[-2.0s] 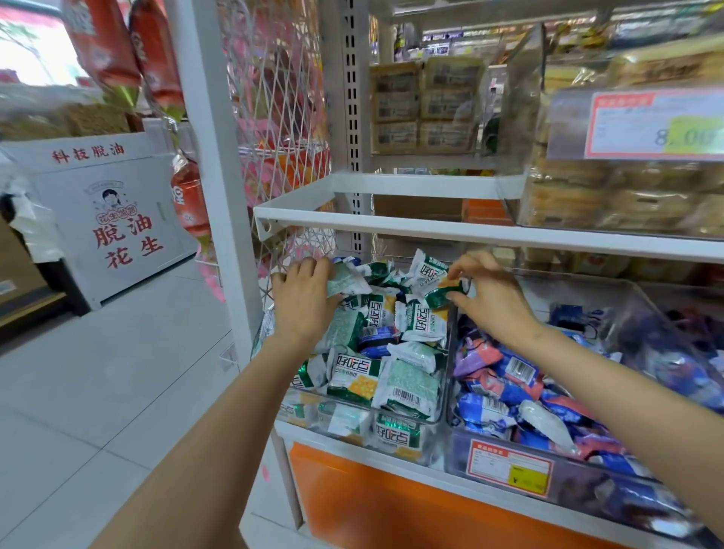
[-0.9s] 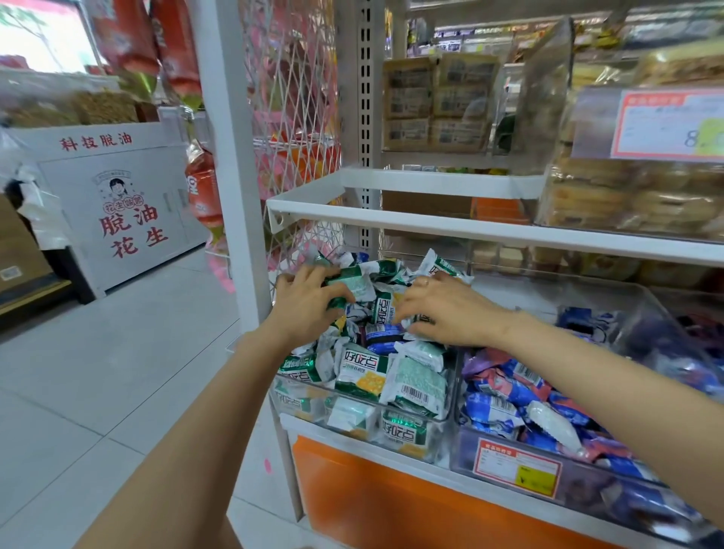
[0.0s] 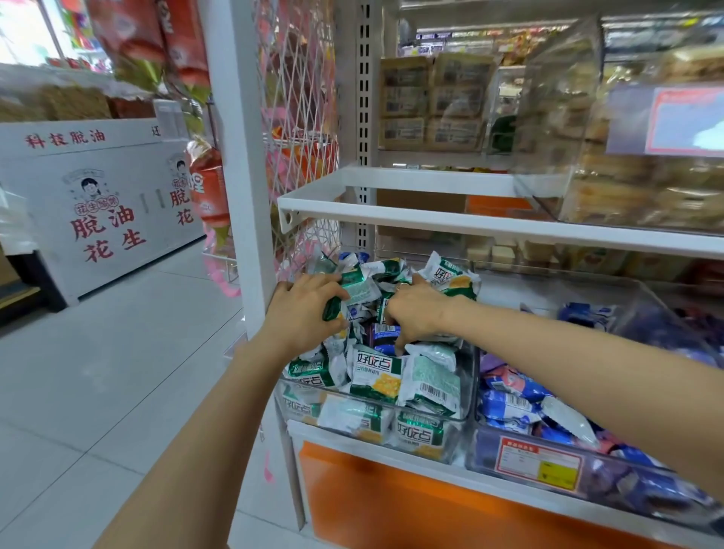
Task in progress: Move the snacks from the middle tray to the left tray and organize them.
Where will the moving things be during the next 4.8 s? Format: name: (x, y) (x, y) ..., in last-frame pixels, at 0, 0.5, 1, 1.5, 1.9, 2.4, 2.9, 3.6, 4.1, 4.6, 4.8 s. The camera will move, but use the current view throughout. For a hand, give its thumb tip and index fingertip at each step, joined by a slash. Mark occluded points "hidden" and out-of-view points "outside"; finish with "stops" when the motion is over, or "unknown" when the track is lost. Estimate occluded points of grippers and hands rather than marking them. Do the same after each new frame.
blue cookie packet with pink edge: (385, 334) (389, 293) (460, 293) (482, 299) (483, 308) (484, 314) (481, 320) (494, 317) (504, 316) (497, 324) (498, 321)
green and white cracker packet: (356, 288) (349, 283) (354, 286) (383, 286) (386, 318) hidden hidden hidden hidden hidden hidden
green and white cracker packet: hidden hidden hidden hidden hidden hidden hidden (388, 313) (395, 255) (395, 277) (395, 277)
left hand: (349, 316)/(350, 289) (349, 314)/(350, 283) (357, 320)/(364, 295) (382, 315)/(394, 269) (358, 319)/(344, 293) (440, 334)/(432, 305) (422, 356)/(433, 337) (381, 316)/(377, 289) (388, 258)/(373, 235) (374, 320)/(367, 291) (367, 296)/(365, 291)
right hand: (387, 353)/(403, 324) (393, 311)/(381, 277) (459, 310)/(448, 269) (479, 314)/(473, 275) (481, 324)/(473, 283) (482, 328)/(476, 287) (479, 334)/(473, 293) (488, 334)/(481, 292) (501, 338)/(493, 297) (493, 342)/(486, 301) (493, 340)/(486, 298)

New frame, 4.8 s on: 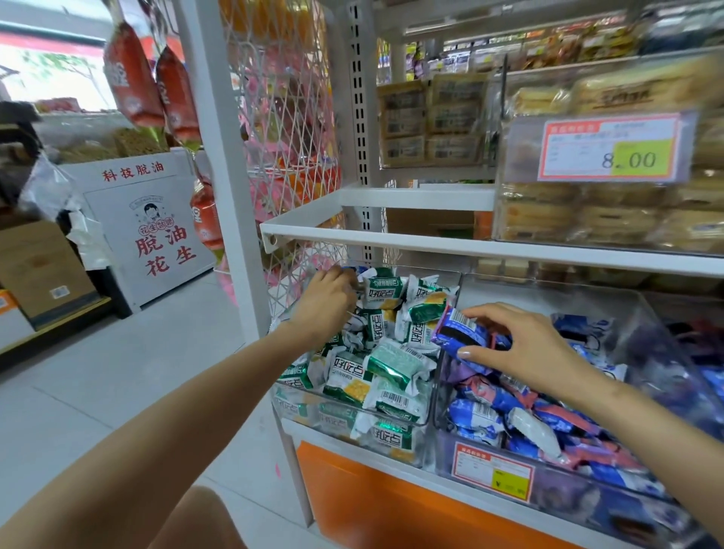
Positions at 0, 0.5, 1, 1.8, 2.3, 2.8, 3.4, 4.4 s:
blue cookie packet with pink edge: (462, 333) (475, 317) (543, 349) hidden hidden hidden hidden hidden
blue and white cookie packet: (355, 273) (405, 301) (496, 333) hidden hidden hidden hidden hidden
green and white cracker packet: (382, 291) hidden hidden (380, 297) (377, 296) (373, 295) (349, 311) (387, 299)
left hand: (354, 307)/(354, 302) (379, 279)/(378, 284) (446, 302)/(444, 301) (300, 363)/(293, 327) (326, 334)/(300, 302) (311, 327)/(305, 309) (339, 315)/(333, 308) (374, 303)/(359, 293)
right hand: (454, 350)/(453, 310) (476, 335)/(470, 294) (526, 340)/(521, 314) (360, 304)/(351, 281) (348, 299)/(354, 298) (394, 307)/(380, 305) (351, 332)/(344, 282) (434, 284)/(426, 275)

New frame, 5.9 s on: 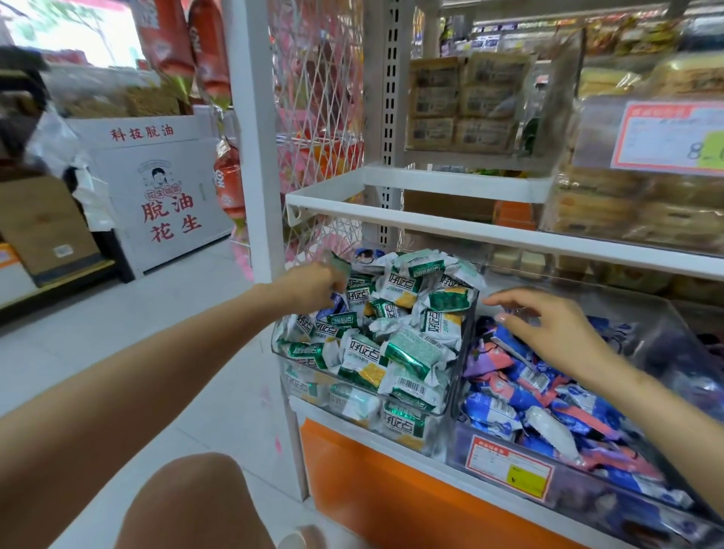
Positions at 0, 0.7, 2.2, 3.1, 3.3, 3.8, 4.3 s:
blue cookie packet with white edge: (330, 308) (329, 304) (464, 322) (526, 307) (564, 304) (554, 344) (534, 354)
blue and white cookie packet: (366, 257) (366, 257) (366, 257) (450, 293) (517, 325) stops
left hand: (329, 296)/(337, 288) (333, 275)/(336, 273) (342, 256)/(347, 250) (426, 292)/(423, 295) (488, 316)/(486, 316) (502, 339)/(511, 317) (378, 286)/(376, 274)
right hand: (495, 316)/(479, 302) (496, 327)/(481, 320) (463, 314)/(471, 301) (526, 290)/(538, 279) (572, 298)/(579, 278) (578, 347)/(553, 332) (538, 331)/(522, 317)

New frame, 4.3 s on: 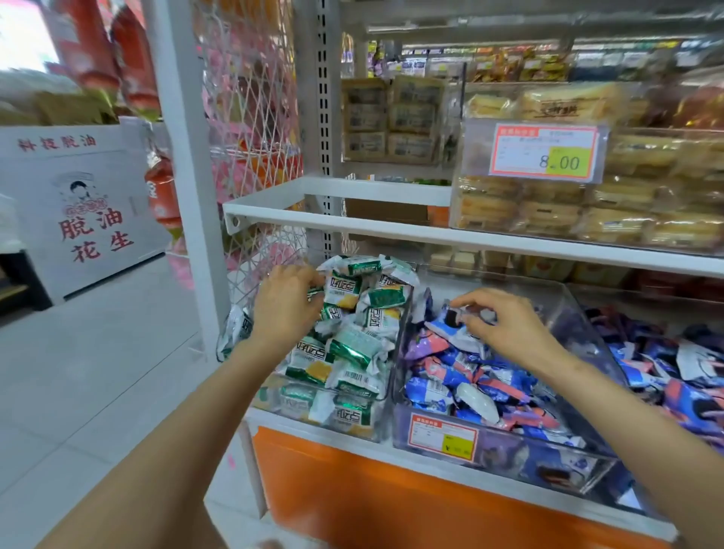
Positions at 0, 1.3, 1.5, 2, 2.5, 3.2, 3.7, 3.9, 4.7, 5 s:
green and white cracker packet: hidden (246, 304) (236, 299) (288, 299) hidden hidden hidden hidden hidden hidden
green and white cracker packet: hidden hidden hidden hidden hidden hidden hidden (341, 252) (302, 258) (302, 258)
left hand: (320, 288)/(318, 277) (251, 308)/(237, 293) (242, 302)/(224, 292) (288, 306)/(273, 287) (346, 307)/(334, 268) (321, 277)/(315, 247) (355, 300)/(346, 269) (351, 276)/(346, 248) (353, 290)/(355, 270) (353, 294)/(357, 274)
right hand: (460, 317)/(447, 306) (362, 276)/(348, 256) (352, 275)/(337, 260) (370, 266)/(353, 252) (400, 295)/(384, 280) (411, 289)/(396, 280) (412, 297)/(398, 286) (411, 295)/(397, 286) (411, 296)/(396, 288) (416, 299)/(401, 291)

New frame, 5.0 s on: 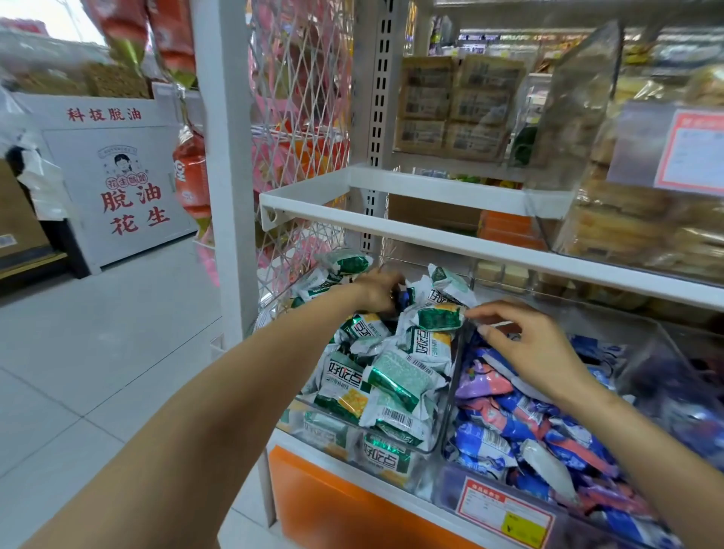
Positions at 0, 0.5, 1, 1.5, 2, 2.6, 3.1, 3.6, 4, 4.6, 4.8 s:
blue, purple and pink cookie packet: (403, 297) (394, 263) (314, 286) (304, 285) (319, 283) (328, 286) (324, 286) (332, 289) (344, 289) (376, 283) (412, 286)
blue cookie packet with pink ends: hidden hidden hidden hidden hidden hidden hidden hidden hidden (440, 284) (476, 278)
green and yellow cracker packet: (440, 317) (440, 317) (434, 318) (351, 335) stops
left hand: (395, 305)/(400, 281) (382, 274)/(379, 271) (315, 292)/(298, 282) (297, 288)/(286, 276) (311, 285)/(298, 278) (321, 285)/(309, 280) (317, 284)/(305, 279) (327, 289)/(314, 283) (339, 290)/(331, 279) (377, 279)/(358, 285) (414, 278)/(392, 284)
right hand: (477, 326)/(462, 315) (478, 322)/(460, 313) (447, 323)/(438, 307) (388, 302)/(378, 292) (408, 272)/(401, 268) (422, 317)/(431, 305) (386, 282)/(373, 276) (438, 321)/(431, 315) (445, 325)/(431, 319) (453, 281)/(457, 283) (493, 276)/(496, 274)

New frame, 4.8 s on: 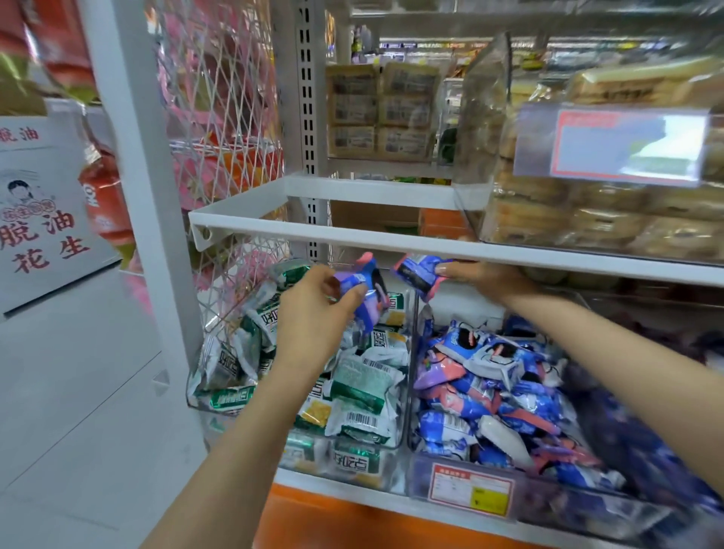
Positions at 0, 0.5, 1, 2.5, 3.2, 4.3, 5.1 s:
blue, purple and pink cookie packet: (362, 289) (440, 328) stops
blue cookie packet with pink ends: (421, 273) (483, 316) hidden hidden hidden hidden hidden
shiny green cracker packet: (363, 381) (363, 381) (363, 381) (363, 381) (363, 381) (377, 339) (358, 356)
left hand: (362, 281)/(342, 290) (443, 305)/(427, 293) (388, 373)/(389, 322) (376, 349)/(385, 315) (397, 352)/(394, 328) (343, 396)/(346, 350) (313, 396)/(319, 323)
right hand: (436, 269)/(438, 267) (494, 316)/(493, 293) (468, 342)/(457, 322) (447, 348)/(434, 339) (448, 346)/(435, 340) (371, 355)/(350, 334) (360, 389)/(365, 336)

